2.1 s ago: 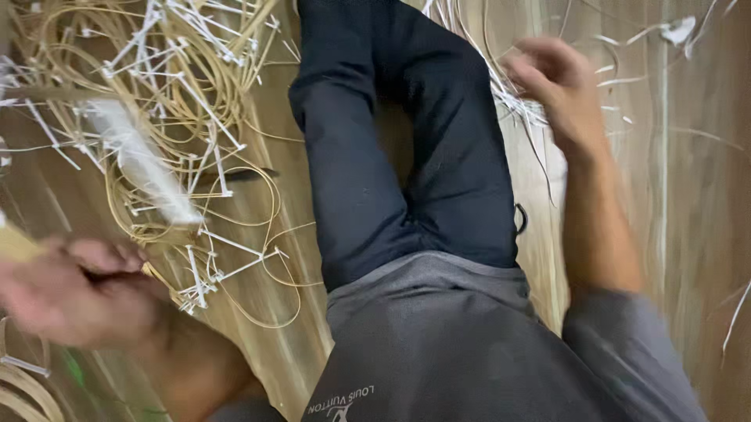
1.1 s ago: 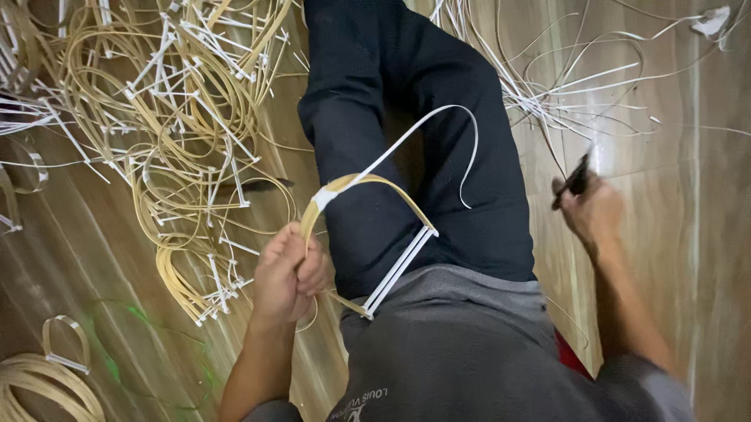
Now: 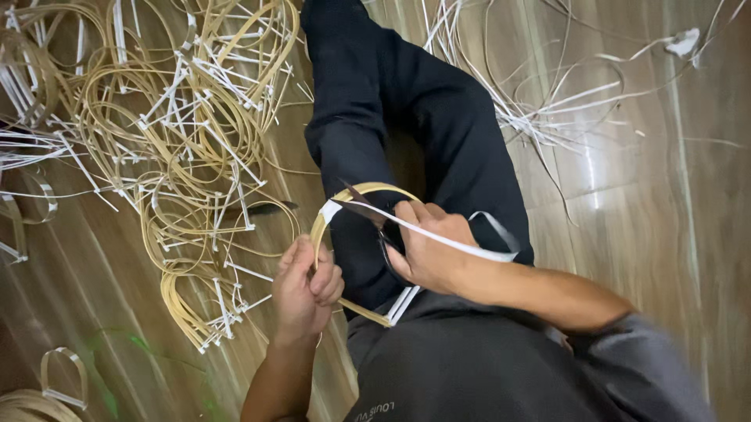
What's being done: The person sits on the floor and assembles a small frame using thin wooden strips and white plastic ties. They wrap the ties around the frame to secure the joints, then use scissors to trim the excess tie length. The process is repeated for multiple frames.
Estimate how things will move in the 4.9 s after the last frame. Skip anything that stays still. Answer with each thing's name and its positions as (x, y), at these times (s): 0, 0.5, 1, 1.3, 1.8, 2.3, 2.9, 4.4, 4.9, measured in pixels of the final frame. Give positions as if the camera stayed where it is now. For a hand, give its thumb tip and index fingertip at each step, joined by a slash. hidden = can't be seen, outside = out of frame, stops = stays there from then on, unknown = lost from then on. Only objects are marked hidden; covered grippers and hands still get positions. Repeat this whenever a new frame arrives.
arched wooden strip frame with white crossbars: (364, 246) (364, 249) (236, 230) (245, 228) (288, 196) (261, 199) (272, 207) (284, 178) (250, 187)
black scissors: (379, 223) (393, 234) (536, 177) (531, 200) hidden hidden hidden hidden hidden
long white plastic tie: (440, 238) (380, 125) (380, 125) (380, 125) (380, 125) (380, 125) (391, 121) (358, 162) (343, 164)
left hand: (301, 238)/(320, 256) (299, 244)/(313, 261) (213, 316)/(226, 301) (186, 293)/(211, 298) (214, 258)/(235, 253) (191, 269)/(215, 270) (241, 295)/(270, 298) (302, 218)/(310, 222) (247, 224)/(272, 229)
right hand: (390, 247)/(406, 221) (391, 260)/(414, 253) (522, 180)/(535, 185) (527, 194)/(531, 192) (375, 269)/(377, 243) (366, 265)/(378, 255) (388, 127)/(409, 105) (325, 180)/(329, 178) (371, 139)/(374, 140)

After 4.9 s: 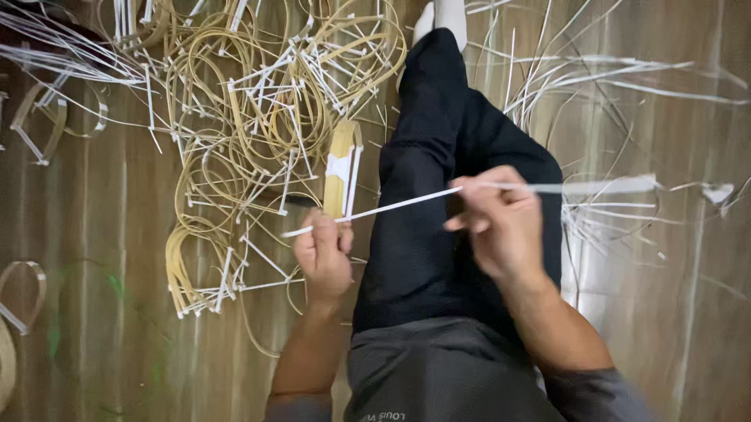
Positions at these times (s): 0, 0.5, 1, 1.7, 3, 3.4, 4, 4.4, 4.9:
arched wooden strip frame with white crossbars: (340, 182) (341, 183) (407, 184) (416, 195) (423, 198) (483, 259) (426, 196) (480, 219) (437, 192)
long white plastic tie: (464, 189) (495, 169) (465, 229) (437, 244) (453, 247) (438, 245) (394, 184) (369, 310) (409, 263)
left hand: (324, 212)/(340, 225) (327, 209)/(338, 226) (392, 226)/(391, 233) (398, 231)/(397, 237) (372, 229)/(383, 241) (426, 269)/(426, 289) (405, 229)/(414, 230) (448, 226)/(448, 233) (398, 208)/(397, 223)
right hand: (470, 182)/(471, 184) (498, 159)/(502, 159) (433, 249)/(434, 222) (428, 244)/(428, 250) (433, 249)/(430, 243) (418, 215)/(419, 213) (452, 271)/(459, 230) (419, 299)/(399, 279) (417, 275)/(408, 269)

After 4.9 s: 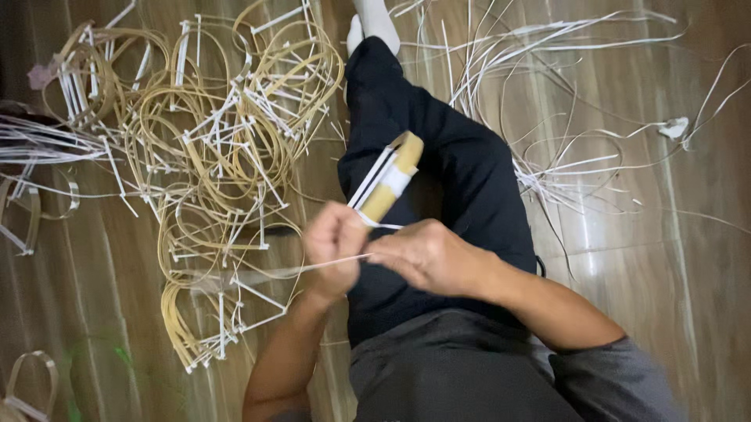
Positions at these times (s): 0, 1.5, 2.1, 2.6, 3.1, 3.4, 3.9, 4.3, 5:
arched wooden strip frame with white crossbars: (385, 185) (440, 224) (383, 188) (335, 174) (288, 169) (287, 169) (286, 163) (373, 185) (408, 212)
long white plastic tie: (352, 258) (387, 229) (347, 209) (339, 283) (321, 284) (378, 225) (428, 273) (438, 275) (453, 282)
left hand: (350, 209)/(354, 223) (382, 250)/(390, 259) (384, 237)/(390, 231) (372, 209)/(373, 199) (363, 222)/(361, 211) (364, 222)/(361, 210) (359, 215)/(345, 222) (340, 227)/(346, 239) (370, 233)/(377, 249)
right hand: (375, 268)/(365, 264) (393, 219)/(389, 218) (384, 203)/(375, 175) (366, 258)/(366, 247) (357, 248)/(405, 238) (376, 232)/(391, 231) (380, 235)/(384, 250) (372, 230)/(375, 245) (398, 240)/(399, 256)

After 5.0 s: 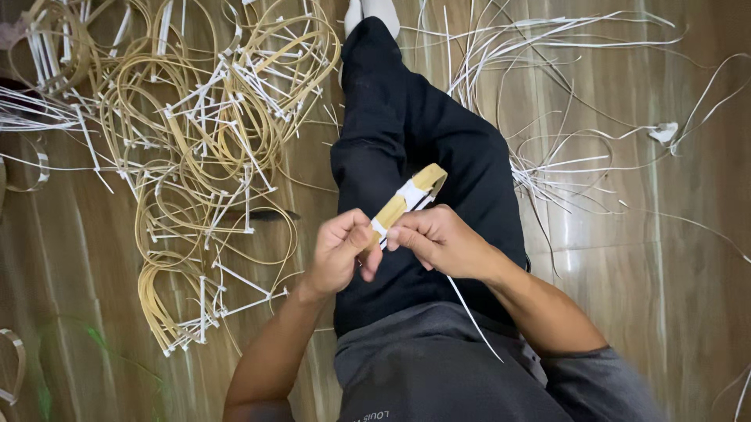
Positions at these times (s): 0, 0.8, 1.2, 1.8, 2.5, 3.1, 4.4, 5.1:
arched wooden strip frame with white crossbars: (405, 205) (390, 197) (447, 242) (377, 183) (374, 178) (379, 185) (380, 183) (361, 169)
long white plastic tie: (448, 279) (456, 272) (378, 237) (328, 233) (361, 247) (415, 252) (319, 220) (398, 243)
left hand: (365, 227)/(371, 243) (355, 230)/(361, 243) (399, 260)/(413, 272) (406, 246)/(405, 240) (363, 223)/(366, 230) (346, 223)/(346, 237) (402, 235)/(400, 232) (368, 218)/(361, 222)
right hand: (393, 234)/(393, 250) (399, 224)/(396, 238) (363, 214)/(356, 212) (366, 258)/(358, 237) (396, 241)/(386, 229) (449, 217)/(448, 187) (393, 245)/(383, 215) (400, 243)/(393, 233)

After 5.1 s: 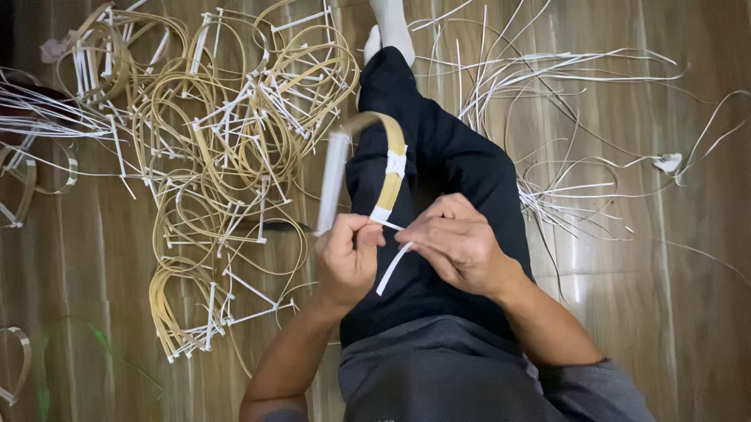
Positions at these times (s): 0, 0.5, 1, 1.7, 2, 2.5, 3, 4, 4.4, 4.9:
arched wooden strip frame with white crossbars: (373, 176) (390, 195) (329, 169) (331, 281) (361, 288) (367, 347) (355, 343) (364, 363) (361, 357) (359, 353)
long white plastic tie: (405, 246) (378, 230) (357, 219) (429, 261) (455, 272) (473, 308) (422, 352) (343, 285) (392, 267) (328, 327)
left hand: (377, 222)/(369, 225) (369, 225)/(359, 215) (315, 212)/(296, 204) (383, 228)/(394, 230) (398, 247)/(399, 236) (413, 274)/(411, 255) (415, 296)/(413, 285) (408, 297)/(410, 283) (383, 273)/(379, 252) (385, 262)/(381, 253)
right hand: (407, 245)/(401, 235) (385, 236)/(381, 227) (383, 248)/(378, 236) (420, 222)/(409, 209) (411, 244)/(396, 230) (420, 263)/(410, 258) (418, 267)/(405, 258) (393, 268)/(384, 254) (391, 271)/(383, 258) (387, 278)/(377, 261)

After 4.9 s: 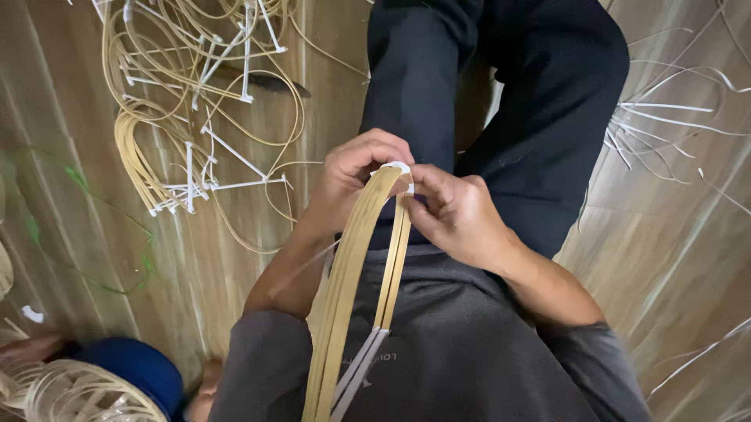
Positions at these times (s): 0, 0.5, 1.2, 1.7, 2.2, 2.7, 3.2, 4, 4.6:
arched wooden strip frame with white crossbars: (358, 287) (357, 287) (398, 293) (411, 292) (398, 300) (388, 286) (409, 256) (338, 126) (358, 133)
long white plastic tie: (323, 252) (327, 228) (419, 205) (369, 260) (429, 306) (411, 298) (346, 253) (239, 178) (292, 165)
left hand: (408, 182)/(404, 168) (407, 185)/(405, 173) (416, 224)/(417, 219) (430, 223)/(436, 229) (437, 227)/(443, 221) (439, 207)/(426, 170) (382, 153)/(401, 139) (320, 177)/(243, 152) (347, 188)/(259, 184)
right hand: (404, 200)/(396, 176) (398, 194)/(397, 178) (439, 204)/(427, 184) (456, 206)/(434, 181) (461, 201)/(442, 187) (445, 187)/(430, 165) (458, 165)/(449, 114) (349, 189)/(345, 91) (370, 174)/(391, 87)

